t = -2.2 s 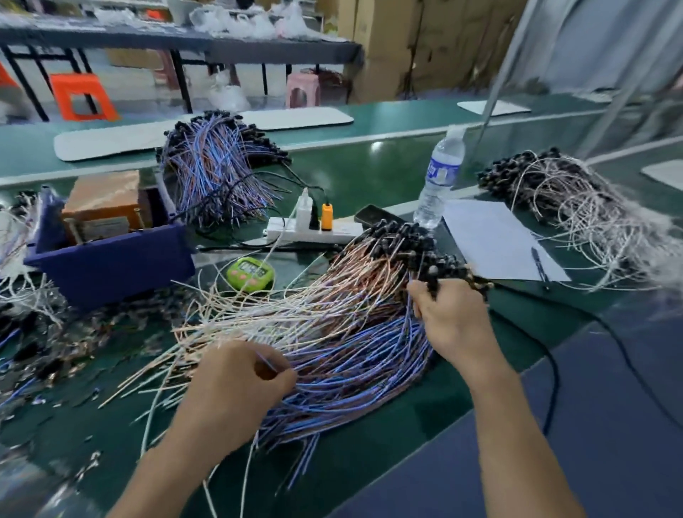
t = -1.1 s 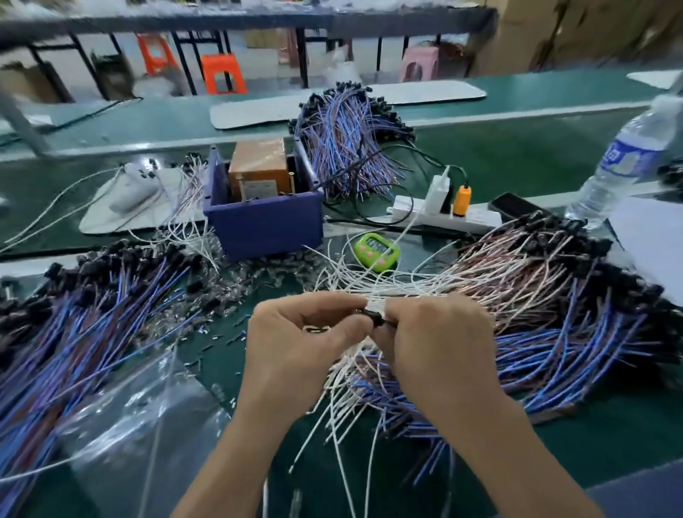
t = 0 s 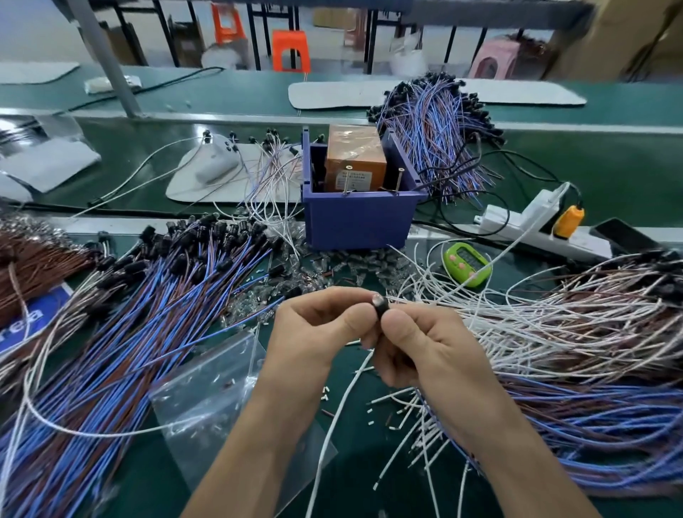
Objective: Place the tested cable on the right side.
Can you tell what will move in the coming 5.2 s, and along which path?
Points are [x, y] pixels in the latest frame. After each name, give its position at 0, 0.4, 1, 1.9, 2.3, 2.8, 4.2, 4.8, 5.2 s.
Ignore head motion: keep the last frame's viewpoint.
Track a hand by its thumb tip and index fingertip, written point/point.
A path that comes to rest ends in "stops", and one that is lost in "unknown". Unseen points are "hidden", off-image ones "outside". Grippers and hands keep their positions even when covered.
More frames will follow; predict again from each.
blue and brown cable with black socket: [382, 310] [411, 397] [359, 338] [350, 338] [398, 409] [395, 390] [370, 379] [379, 385] [389, 399]
left hand: [375, 311]/[381, 302] [374, 305]/[381, 298] [357, 295]/[348, 347] [344, 288]/[338, 356] [342, 299]/[336, 357] [340, 290]/[327, 343] [326, 260]/[318, 306] [319, 261]/[321, 307] [283, 239]/[265, 290]
right hand: [385, 305]/[365, 344] [390, 301]/[373, 353] [361, 309]/[360, 362] [351, 326]/[340, 361] [350, 336]/[344, 368] [343, 318]/[340, 353] [329, 290]/[319, 309] [327, 294]/[319, 315] [330, 297]/[319, 319]

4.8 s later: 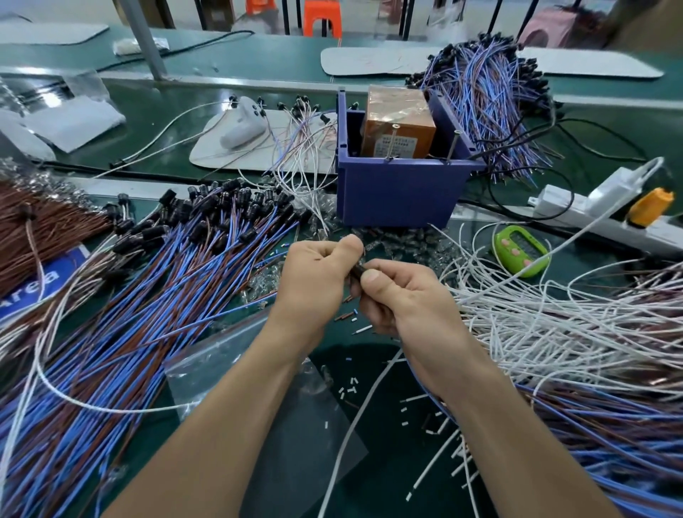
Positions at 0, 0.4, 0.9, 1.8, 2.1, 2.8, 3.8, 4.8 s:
blue and brown cable with black socket: [418, 382] [430, 399] [421, 368] [418, 369] [419, 372] [420, 372] [398, 386] [399, 363]
small clear bulb: hidden hidden [377, 261] [385, 253] [386, 250] [389, 253] hidden hidden
left hand: [353, 236]/[354, 288] [315, 207]/[293, 263] [369, 231]/[375, 284] [380, 263]/[388, 247] [382, 263]/[389, 249] [385, 264]/[390, 251] [295, 252]/[294, 225] [357, 238]/[357, 244]
right hand: [363, 273]/[353, 297] [364, 277]/[353, 301] [371, 266]/[381, 267] [389, 261]/[390, 256] [386, 263]/[393, 258] [386, 264]/[385, 245] [368, 280]/[353, 274] [357, 283]/[358, 270]

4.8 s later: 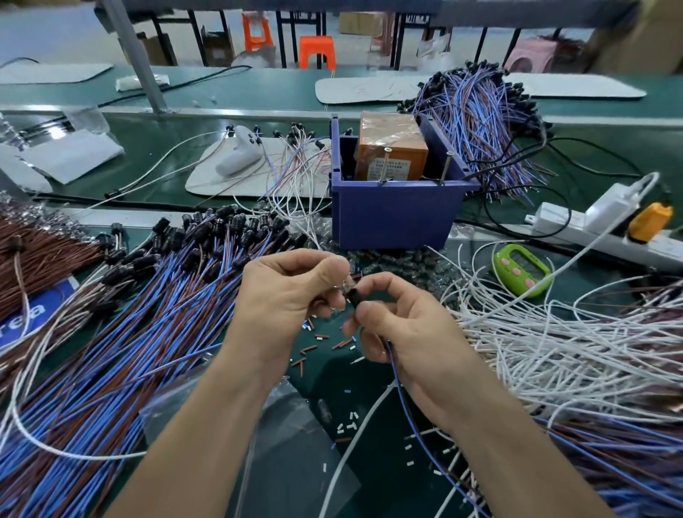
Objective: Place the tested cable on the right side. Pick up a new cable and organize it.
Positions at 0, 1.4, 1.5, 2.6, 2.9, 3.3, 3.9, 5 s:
blue and brown cable with black socket: [401, 395] [414, 369] [413, 371] [403, 307] [417, 405] [413, 403] [416, 350] [380, 297]
small clear bulb: [345, 285] [378, 285] [377, 286] [361, 293] [381, 263] [409, 223] [455, 157] [467, 209]
left hand: [351, 263]/[352, 269] [380, 285]/[380, 269] [379, 283]/[379, 260] [363, 294]/[361, 286] [370, 301]/[363, 295] [366, 301]/[357, 299] [438, 328]/[430, 259] [285, 237]/[287, 245]
right hand: [354, 309]/[355, 296] [380, 314]/[394, 282] [379, 313]/[392, 284] [362, 303]/[367, 283] [356, 310]/[363, 298] [355, 314]/[360, 299] [454, 165]/[434, 162] [418, 267]/[406, 291]

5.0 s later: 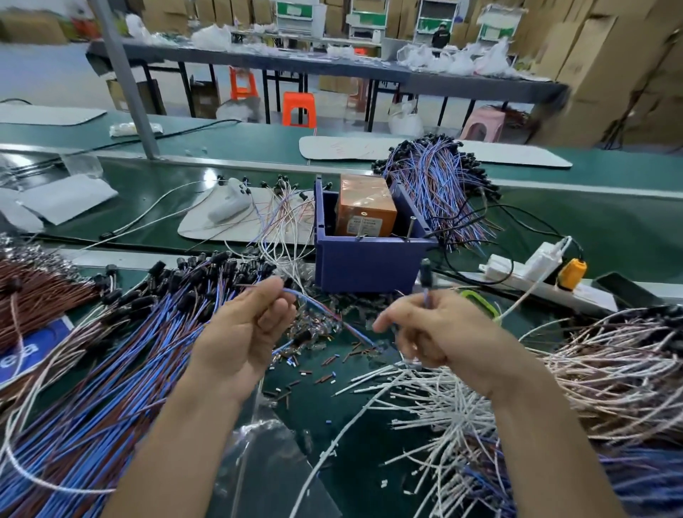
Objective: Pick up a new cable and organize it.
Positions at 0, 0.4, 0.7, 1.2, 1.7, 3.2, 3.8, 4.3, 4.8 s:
blue and brown cable with black socket: [357, 335] [343, 401] [332, 422] [350, 390] [377, 362] [384, 346] [443, 400] [645, 503] outside
small clear bulb: [426, 264] [382, 290] [373, 290] [418, 278] [466, 276] [487, 249] [555, 264] outside hidden
left hand: [278, 284]/[281, 290] [320, 298]/[322, 319] [357, 324]/[338, 334] [331, 302]/[340, 304] [346, 260]/[359, 275] [351, 248]/[360, 266] [447, 262]/[444, 273] [516, 417]/[522, 439] [594, 453]/[563, 368]
right hand: [388, 309]/[379, 330] [353, 328]/[342, 343] [330, 344]/[326, 351] [363, 312]/[364, 315] [400, 290]/[402, 295] [420, 268]/[420, 274] [475, 291]/[461, 298] outside outside

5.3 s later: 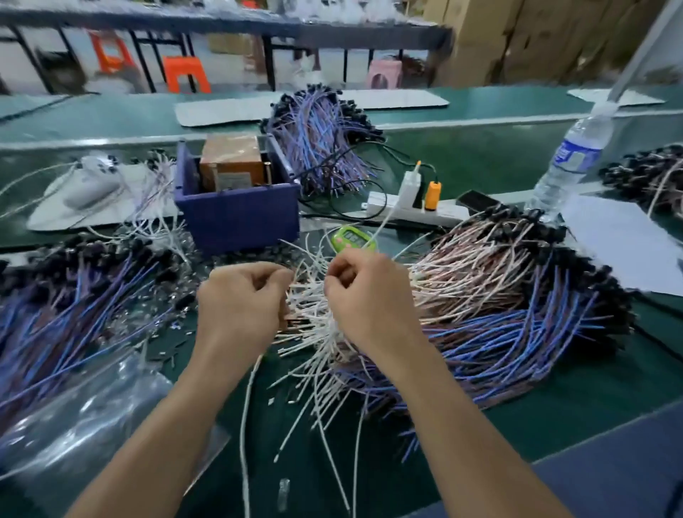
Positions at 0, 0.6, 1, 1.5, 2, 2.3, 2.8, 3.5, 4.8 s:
blue and brown cable with black socket: hidden hidden [99, 293] [81, 274] [197, 287] [201, 312] [230, 418] [246, 399] [220, 355]
left hand: [286, 270]/[299, 277] [81, 311]/[45, 269] [79, 311]/[64, 287] [80, 294]/[71, 282] [147, 308]/[132, 279] [71, 291]/[69, 291] [166, 305]/[178, 304] [95, 278]/[129, 287] [127, 271]/[138, 278]
right hand: [332, 277]/[329, 283] [161, 288]/[125, 261] [130, 286]/[107, 283] [172, 206]/[165, 207] [299, 199]/[286, 221] [256, 244]/[250, 269] [176, 321]/[173, 324] [201, 307]/[202, 301] [225, 253]/[219, 259]

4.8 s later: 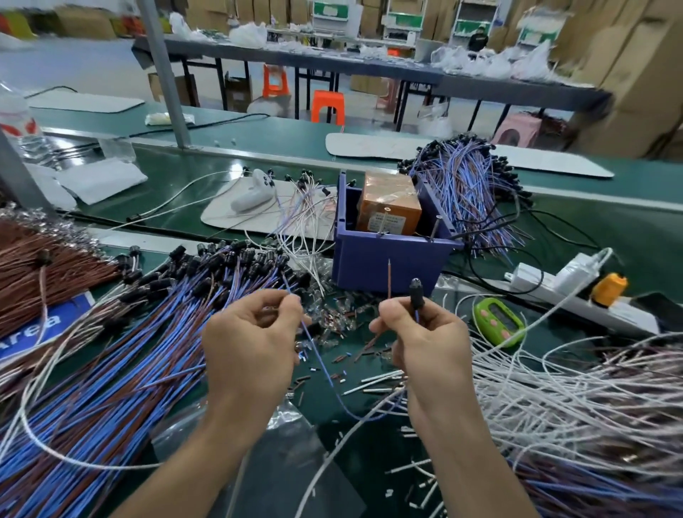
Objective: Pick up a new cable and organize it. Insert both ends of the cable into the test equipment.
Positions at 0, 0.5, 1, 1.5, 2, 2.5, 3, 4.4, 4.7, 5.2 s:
blue and brown cable with black socket: [357, 417] [399, 358] [392, 353] [395, 359] [398, 362] [401, 360] [401, 358] [402, 361] [403, 364] [403, 368]
left hand: [292, 295]/[303, 306] [363, 258]/[366, 253] [363, 241]/[368, 260] [374, 247]/[379, 269] [384, 254]/[387, 273] [372, 251]/[378, 269] [369, 253]/[376, 270] [379, 249]/[387, 267] stops
right hand: [382, 301]/[379, 308] [452, 252]/[442, 258] [439, 262]/[431, 263] [438, 262]/[434, 264] [436, 261]/[433, 264] [438, 262]/[437, 279] [433, 259]/[430, 273] [437, 273]/[434, 268] [437, 267]/[439, 267] [441, 280]/[441, 267]

